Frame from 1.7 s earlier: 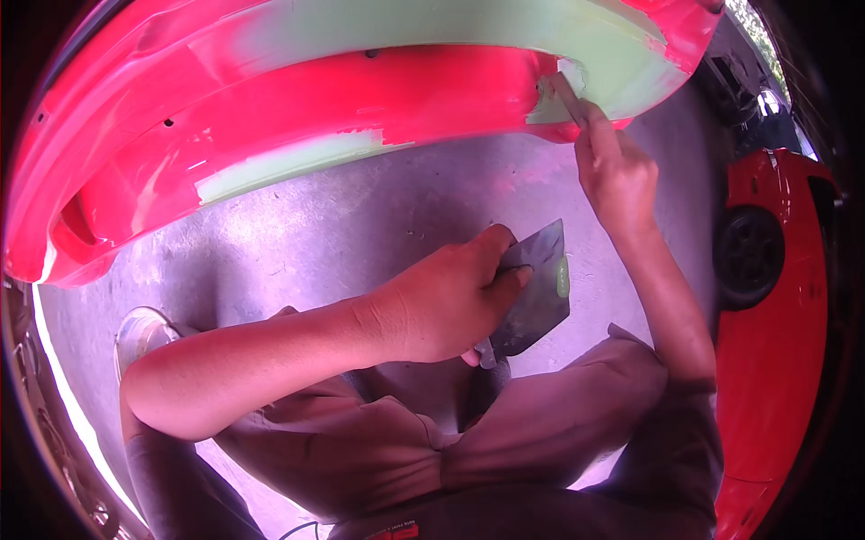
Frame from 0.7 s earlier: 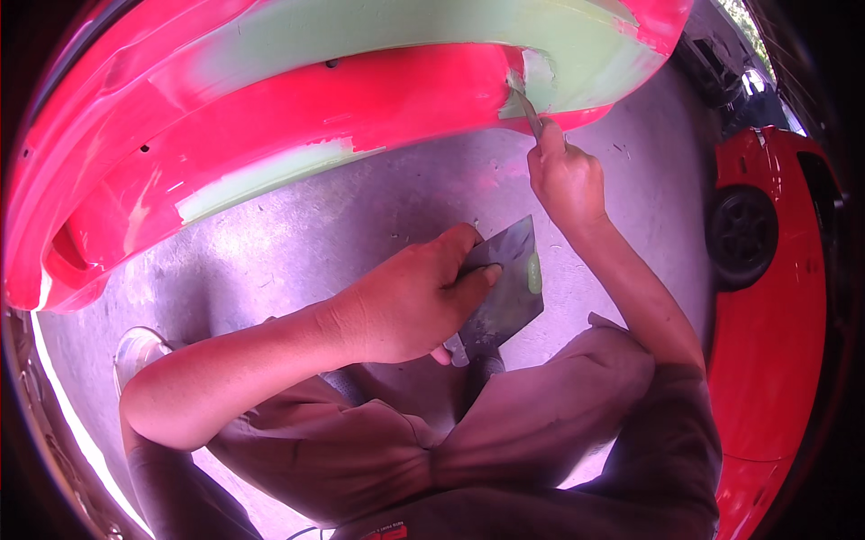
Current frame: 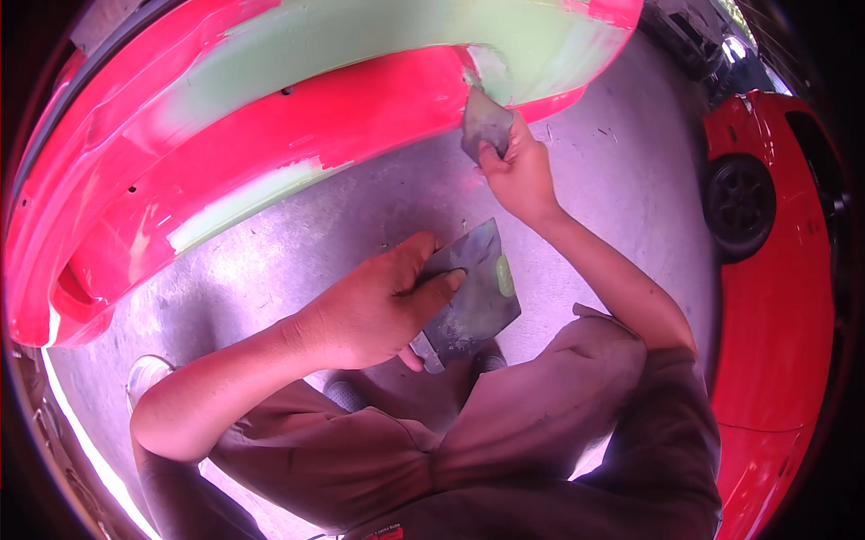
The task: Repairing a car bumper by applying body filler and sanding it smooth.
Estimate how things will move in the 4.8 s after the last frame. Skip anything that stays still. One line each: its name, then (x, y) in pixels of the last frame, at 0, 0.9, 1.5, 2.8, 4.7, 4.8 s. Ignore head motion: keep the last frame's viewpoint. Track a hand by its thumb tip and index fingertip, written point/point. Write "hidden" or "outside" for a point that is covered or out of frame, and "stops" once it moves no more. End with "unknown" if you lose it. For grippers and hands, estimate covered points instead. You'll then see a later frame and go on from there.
metal filler spreader with folded grip strip: (466, 297) (472, 304) (456, 303) (495, 279) (485, 270) (479, 264)
flat metal filler spreader blade: (485, 127) (438, 108) (431, 97) (460, 103) (533, 178) (540, 176)
left hand: (460, 276)/(450, 280) (460, 290)/(449, 285) (448, 288)/(432, 282) (476, 265)/(480, 247) (479, 260)/(472, 243) (466, 245)/(463, 228)
right hand: (487, 141)/(495, 117) (452, 142)/(451, 96) (432, 118)/(440, 77) (466, 128)/(438, 89) (532, 195)/(519, 186) (544, 188)/(528, 174)

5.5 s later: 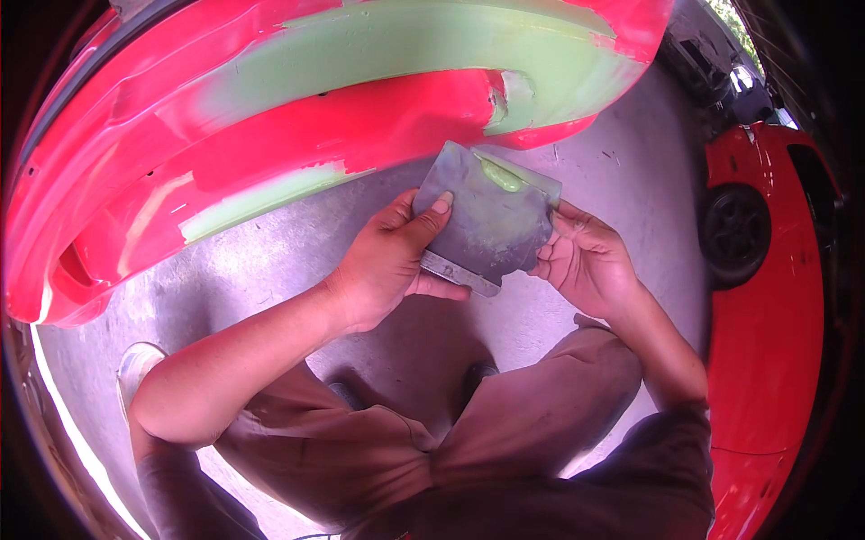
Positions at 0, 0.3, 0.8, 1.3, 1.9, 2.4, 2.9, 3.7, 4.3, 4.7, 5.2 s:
metal filler spreader with folded grip strip: (478, 220) (474, 212) (457, 214) (446, 210) (451, 214) (454, 219) (454, 220) (462, 225) (457, 227) (449, 225) (496, 237)
flat metal filler spreader blade: (541, 196) (534, 206) (512, 204) (491, 203) (489, 208) (494, 214) (496, 215) (501, 223) (497, 224) (499, 226) (586, 226)
left hand: (446, 191)/(461, 196) (445, 186)/(454, 191) (441, 191)/(451, 199) (424, 188)/(436, 196) (423, 194)/(435, 206) (428, 198)/(440, 211) (430, 199)/(439, 212) (439, 200)/(446, 219) (429, 203)/(439, 217) (429, 201)/(438, 208) (446, 193)/(473, 199)
right hand: (564, 214)/(525, 194) (560, 217)/(560, 158) (505, 228)/(495, 174) (553, 159)/(528, 126) (537, 123)/(496, 87) (553, 129)/(499, 97) (544, 150)/(495, 115) (561, 107)/(498, 78) (549, 149)/(504, 104) (519, 176)/(489, 118) (570, 195)/(534, 132)

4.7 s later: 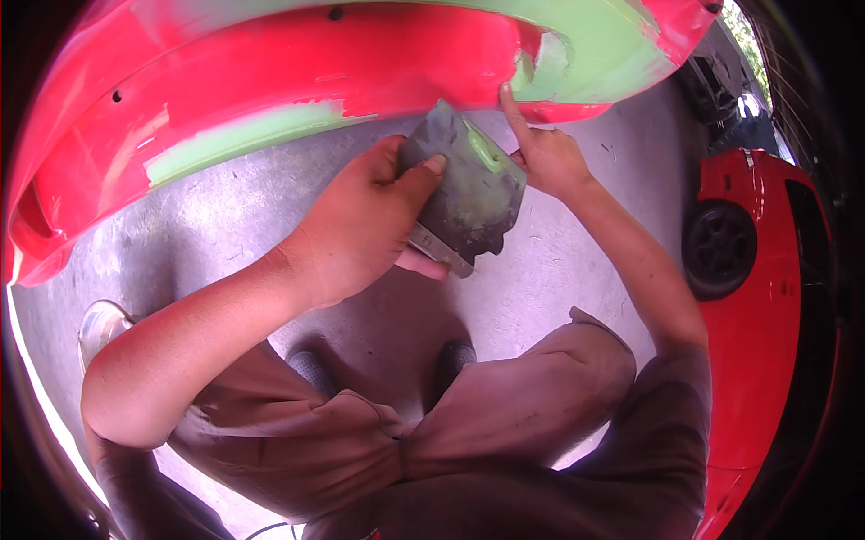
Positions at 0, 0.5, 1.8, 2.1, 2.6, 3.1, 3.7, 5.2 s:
metal filler spreader with folded grip strip: (459, 186) (516, 207) (575, 166) (550, 173) (507, 177) (514, 133) (461, 244) (489, 187)
flat metal filler spreader blade: (518, 196) (612, 212) (650, 174) (648, 182) (585, 192) (561, 201) (585, 174) (571, 205)
left hand: (443, 154)/(446, 167) (470, 147)/(492, 160) (529, 107)/(546, 117) (502, 126)/(514, 130) (476, 130)/(477, 106) (492, 151)/(478, 97) (422, 260)/(436, 229) (484, 137)/(477, 127)
right hand: (525, 149)/(504, 84) (604, 175)/(568, 102) (613, 210)/(611, 170) (647, 215)/(634, 159) (598, 222)/(574, 170) (628, 189)/(563, 171) (600, 211)/(582, 143) (588, 254)/(571, 186)

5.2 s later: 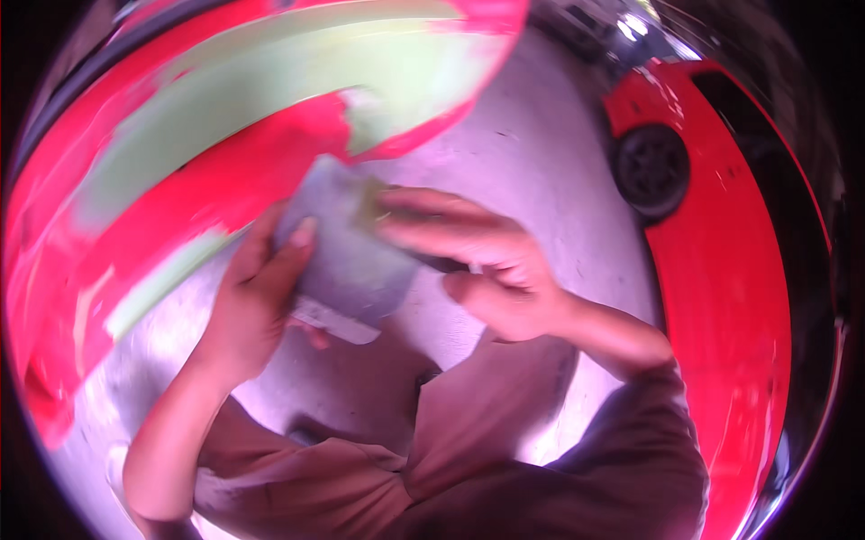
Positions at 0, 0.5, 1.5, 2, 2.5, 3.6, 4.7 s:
metal filler spreader with folded grip strip: (345, 254) (279, 212) (284, 263) (305, 345) (314, 360) (325, 376) (314, 349)
flat metal filler spreader blade: (412, 240) (432, 223) (323, 268) (397, 154) (403, 127) (414, 128) (394, 176)
left hand: (314, 222)/(323, 204) (225, 206)/(240, 175) (280, 281)/(271, 249) (295, 350)/(290, 336) (306, 369)/(300, 355) (314, 386)/(311, 374) (293, 349)/(295, 340)
right hand: (455, 271)/(396, 229) (451, 236)/(426, 201) (363, 240)/(317, 234) (367, 193)/(362, 148) (383, 161)/(364, 118) (387, 156)/(382, 125) (378, 214)/(367, 167)

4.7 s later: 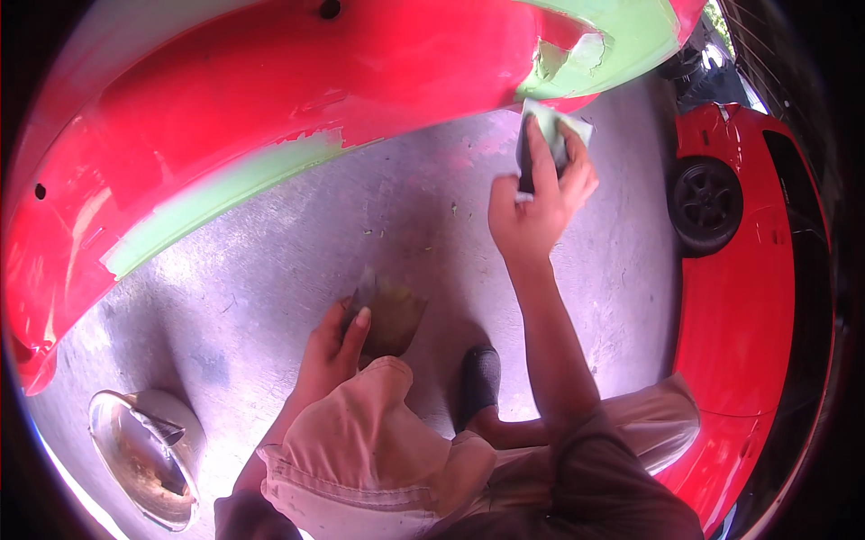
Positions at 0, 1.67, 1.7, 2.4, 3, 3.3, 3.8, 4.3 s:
metal filler spreader with folded grip strip: (387, 316) (392, 231) (390, 237) (404, 309) (414, 319) (406, 321) (406, 323) hidden
flat metal filler spreader blade: (551, 143) (519, 180) (535, 174) (576, 87) (576, 84) (575, 82) (574, 89) (572, 98)
left hand: (362, 312)/(361, 299) (387, 254)/(379, 226) (381, 256)/(374, 231) (391, 318)/(386, 300) (403, 327)/(397, 311) (395, 329)/(389, 313) (394, 331)/(387, 314) unknown
right hand: (515, 178)/(526, 121) (503, 223)/(512, 158) (514, 214)/(531, 145) (545, 114)/(547, 67) (553, 117)/(553, 62) (549, 116)/(553, 68) (546, 117)/(548, 72) (545, 122)/(547, 81)

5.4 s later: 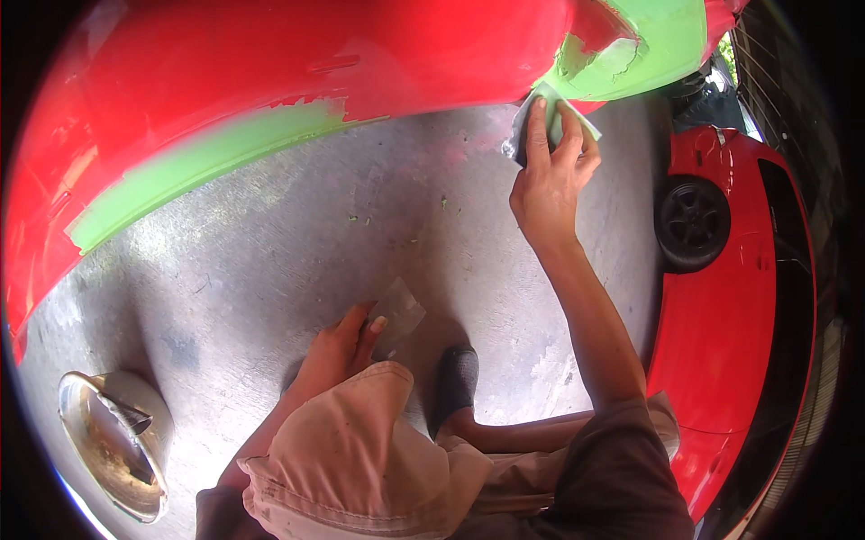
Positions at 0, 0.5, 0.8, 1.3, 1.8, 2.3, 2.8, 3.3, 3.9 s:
metal filler spreader with folded grip strip: (392, 315) (402, 253) (386, 247) (370, 223) (379, 262) (387, 291) (391, 295) stops
flat metal filler spreader blade: (551, 127) (471, 243) (503, 217) (445, 245) (531, 177) (591, 108) (581, 107) (559, 121) (584, 113)
left hand: (378, 320)/(371, 303) (359, 229)/(375, 221) (337, 233)/(349, 212) (353, 247)/(348, 215) (370, 268)/(363, 245) (374, 295)/(367, 276) (376, 300)/(369, 282) stops
right hand: (546, 161)/(542, 102) (493, 260)/(452, 213) (520, 235)/(480, 192) (469, 255)/(444, 222) (529, 212)/(534, 147) (559, 131)/(561, 82) (555, 128)/(556, 82) (550, 153)/(545, 97) (557, 149)/(555, 86)

